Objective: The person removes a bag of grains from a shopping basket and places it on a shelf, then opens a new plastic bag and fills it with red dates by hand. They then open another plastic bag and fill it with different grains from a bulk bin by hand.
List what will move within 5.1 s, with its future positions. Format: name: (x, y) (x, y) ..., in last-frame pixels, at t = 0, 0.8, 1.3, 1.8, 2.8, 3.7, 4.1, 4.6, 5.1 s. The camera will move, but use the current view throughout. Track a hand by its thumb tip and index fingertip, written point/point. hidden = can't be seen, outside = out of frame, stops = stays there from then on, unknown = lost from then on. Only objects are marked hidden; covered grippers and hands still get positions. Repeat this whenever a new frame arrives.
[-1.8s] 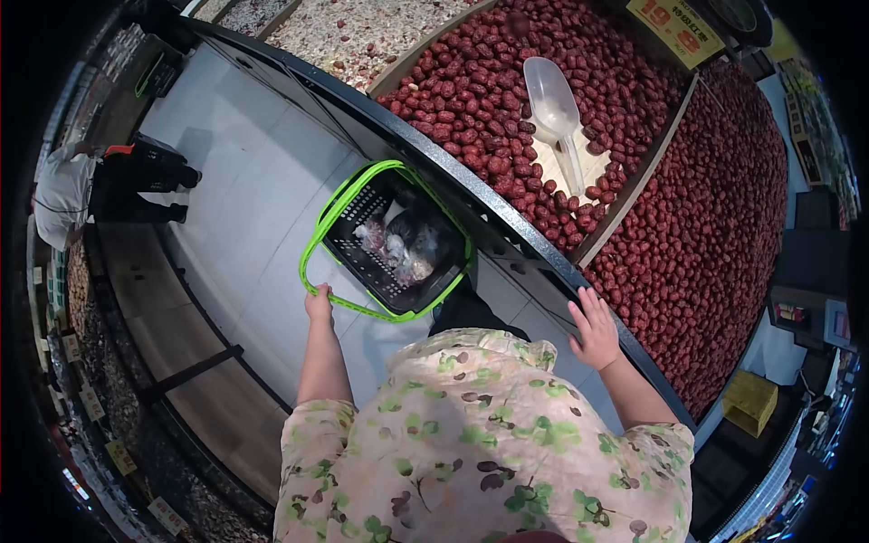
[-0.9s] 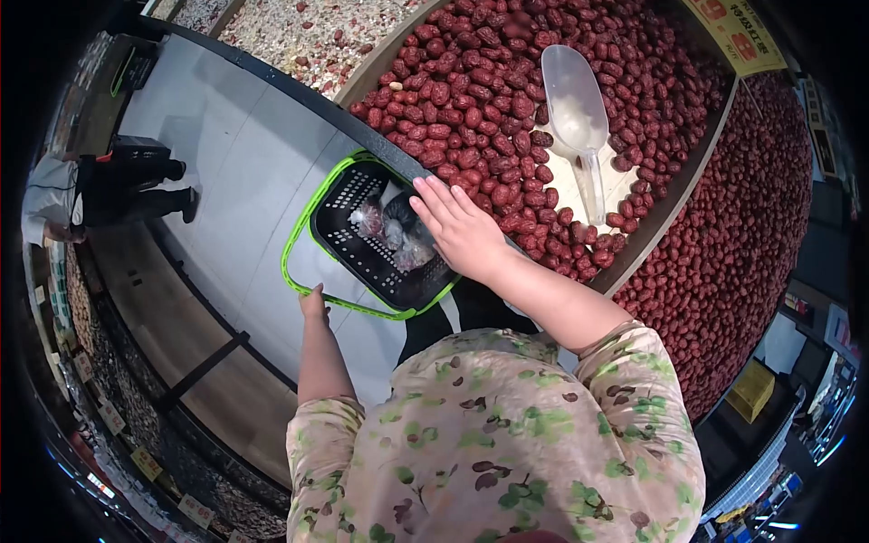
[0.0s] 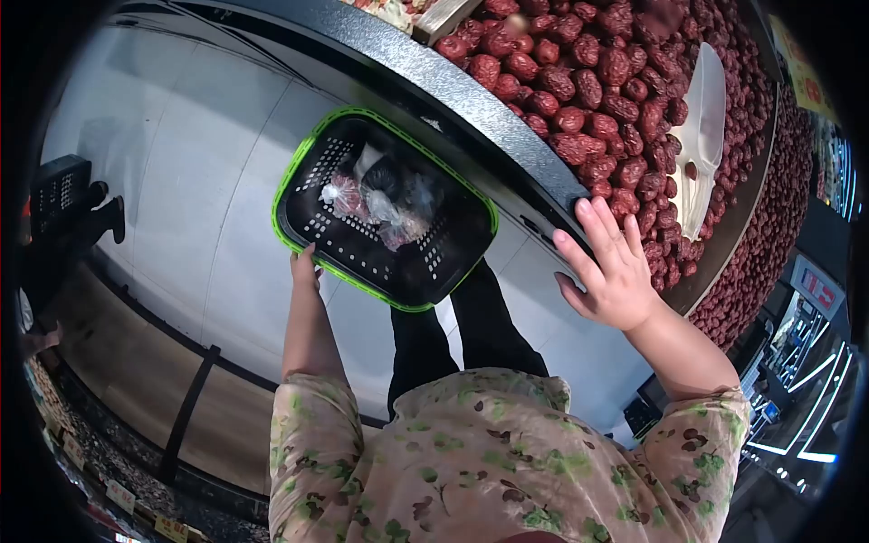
clear bag of pale mixed grains: hidden (416, 200) (416, 200) (421, 200) (422, 203) (434, 214) (440, 249) (480, 380) (846, 206)
clear bag of red dates: hidden hidden (389, 233) (401, 234) (394, 233) (390, 244) (382, 289) (403, 421) (828, 250)
clear bag of multicoloured grains: hidden hidden hidden hidden (423, 224) (406, 208) (405, 234) (415, 327) hidden
left hand: (313, 243)/(305, 243) (412, 229)/(395, 224) (421, 217)/(396, 202) (428, 224)/(427, 222) (415, 214)/(397, 203) (423, 228)/(422, 222) (419, 279)/(417, 276) (445, 435)/(429, 434) unknown
right hand: (572, 275)/(557, 231) (586, 276)/(577, 248) (592, 283)/(570, 268) (595, 281)/(578, 268) (591, 273)/(583, 265) (587, 279)/(588, 270) (567, 266)/(552, 242) (591, 293)/(588, 268) (597, 298)/(593, 271)

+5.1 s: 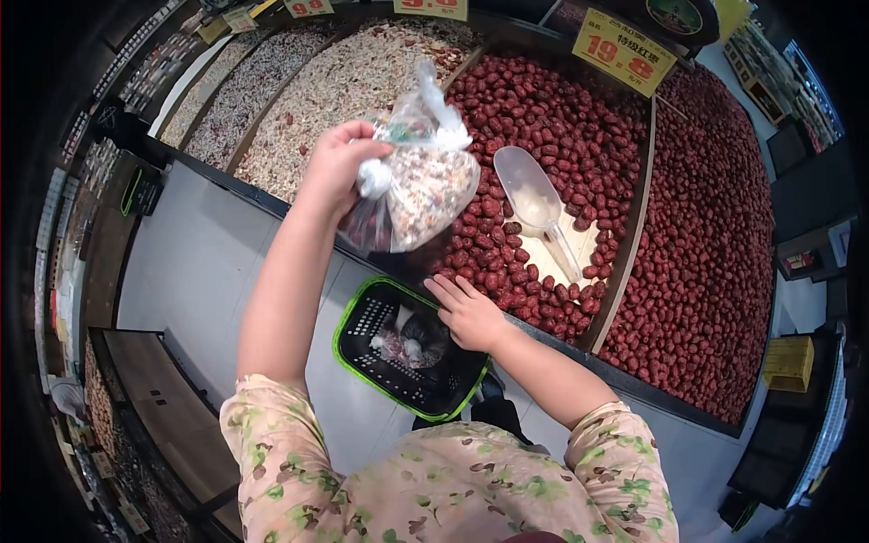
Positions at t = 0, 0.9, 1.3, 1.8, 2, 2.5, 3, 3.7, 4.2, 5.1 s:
clear bag of pale mixed grains: (429, 183) (494, 157) stops
clear bag of red dates: (372, 224) (417, 176) stops
clear bag of dark speckled grains: (429, 340) (429, 340) (429, 340) (429, 340) (429, 340) (438, 340) (432, 341) (435, 360) (418, 364) (295, 213)
left hand: (389, 145)/(382, 137) (327, 329)/(330, 324) (422, 384)/(423, 383) (434, 363)/(434, 357) (434, 358)/(432, 353) (437, 356)/(436, 356) (432, 353)/(428, 356) (443, 372)/(444, 374) (423, 380)/(426, 383) (267, 216)/(273, 208)
right hand: (454, 328)/(448, 314) (446, 325)/(439, 311) (457, 326)/(442, 309) (503, 334)/(486, 331) (524, 345)/(511, 340) (531, 342)/(528, 341) (524, 334)/(516, 330) (507, 334)/(489, 321) (447, 320)/(431, 306) (445, 323)/(444, 315)

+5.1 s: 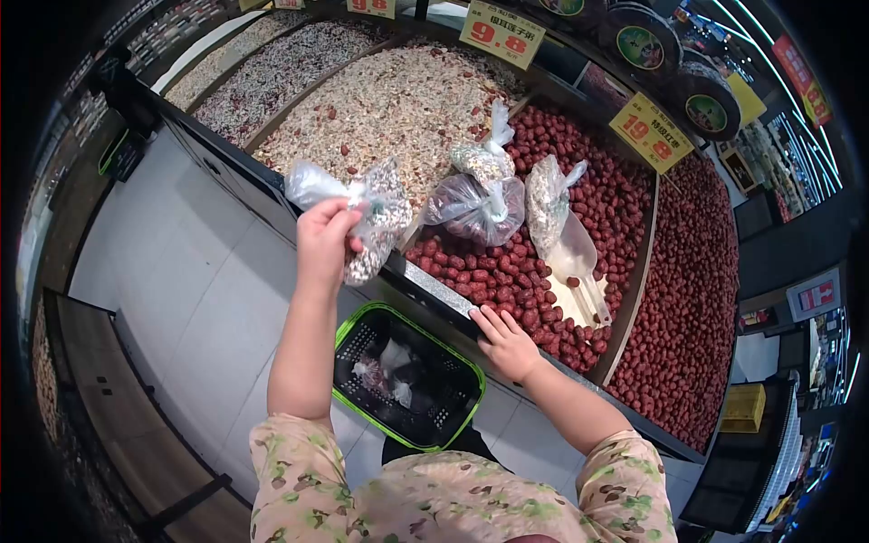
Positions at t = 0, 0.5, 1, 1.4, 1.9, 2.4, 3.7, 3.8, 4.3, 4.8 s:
black shopping basket with green rim and handle: (405, 377) (405, 377) (405, 377) (405, 382) (400, 387) (401, 380) (381, 359) (381, 358) (382, 357) (371, 352)
clear bag of dark speckled grains: (372, 217) (389, 202) stops
left hand: (355, 211)/(363, 205) (340, 271)/(342, 261) (338, 414)/(340, 415) (346, 387)/(344, 389) (338, 384)/(341, 391) (322, 373)/(320, 381) (458, 430)/(455, 429) (465, 426)/(462, 426) (478, 415)/(473, 416) (450, 392)/(444, 392)

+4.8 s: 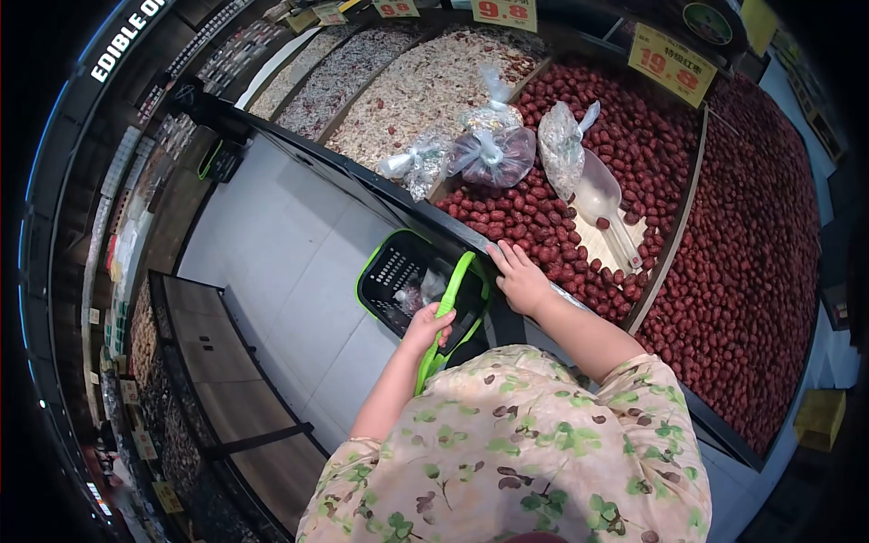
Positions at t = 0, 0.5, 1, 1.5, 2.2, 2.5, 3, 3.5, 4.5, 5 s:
black shopping basket with green rim and handle: (420, 292) (391, 270) (361, 248) (329, 232) (300, 206) (295, 202) (300, 183) (313, 164) (288, 163) (289, 162)
left hand: (456, 314)/(452, 314) (428, 286)/(426, 287) (402, 275)/(399, 274) (396, 272)/(395, 270) (346, 249)/(343, 251) (337, 245)/(334, 245) (324, 226)/(322, 224) (328, 213)/(333, 211) (321, 182)/(321, 188) (317, 188)/(318, 190)
right hand: (508, 291)/(506, 282) (507, 289)/(504, 280) (506, 287)/(503, 278) (502, 290)/(501, 279) (502, 289)/(499, 276) (502, 288)/(499, 277) (497, 280)/(497, 270) (499, 278)/(496, 270) (500, 187)/(512, 173) (551, 144)/(585, 138)

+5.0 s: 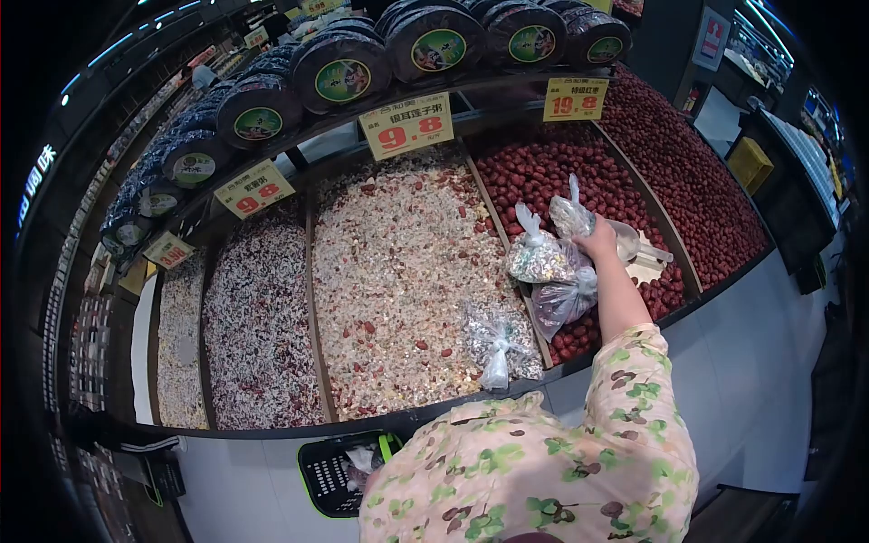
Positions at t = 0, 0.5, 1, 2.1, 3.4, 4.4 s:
clear bag of pale mixed grains: (574, 221) (578, 210) (434, 345) (423, 406) (432, 404) (436, 400)
left hand: (396, 464)/(390, 463) (391, 467)/(384, 463) (385, 396)/(402, 387) (412, 406)/(408, 391) (415, 395)/(410, 389) (423, 399)/(412, 397)
right hand: (578, 237)/(595, 212) (592, 209)/(594, 205) (460, 338)/(457, 326) (422, 391)/(402, 378) (425, 389)/(428, 384) (433, 365)/(427, 368)

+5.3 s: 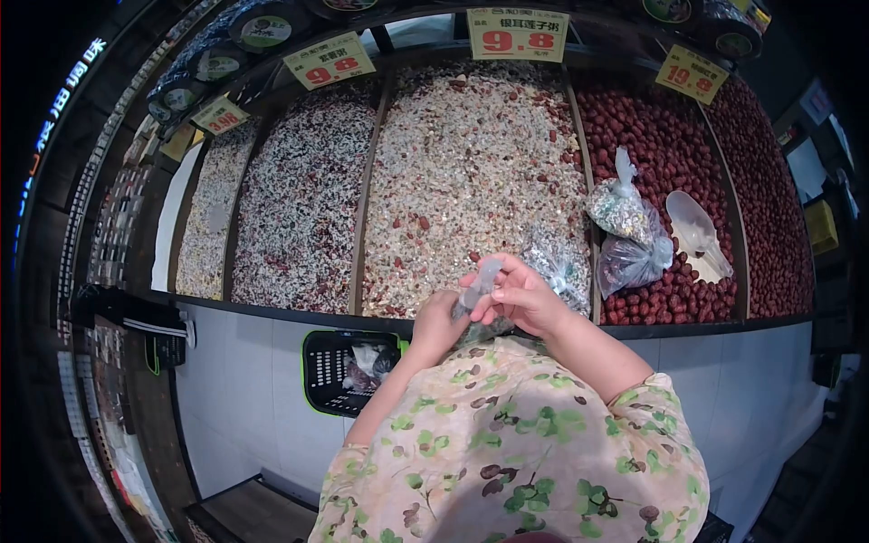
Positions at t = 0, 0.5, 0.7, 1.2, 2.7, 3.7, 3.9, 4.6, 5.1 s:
clear bag of pale mixed grains: (482, 312) (461, 321) (460, 317) (462, 312) (482, 269) (484, 280) (482, 295) (486, 275) (489, 264)
left hand: (468, 317)/(460, 299) (466, 296)/(463, 293) (444, 290)/(448, 289) (431, 304)/(434, 297) (415, 326)/(422, 316) (427, 322)/(434, 309) (438, 321)/(441, 307) (422, 314)/(400, 292) (421, 305)/(417, 298)
right hand: (496, 291)/(480, 268) (471, 319)/(462, 282) (472, 302)/(470, 284) (484, 310)/(472, 287) (556, 226)/(563, 203) (456, 329)/(447, 312) (445, 333)/(448, 318) (467, 255)/(461, 274) (482, 207)/(473, 242)

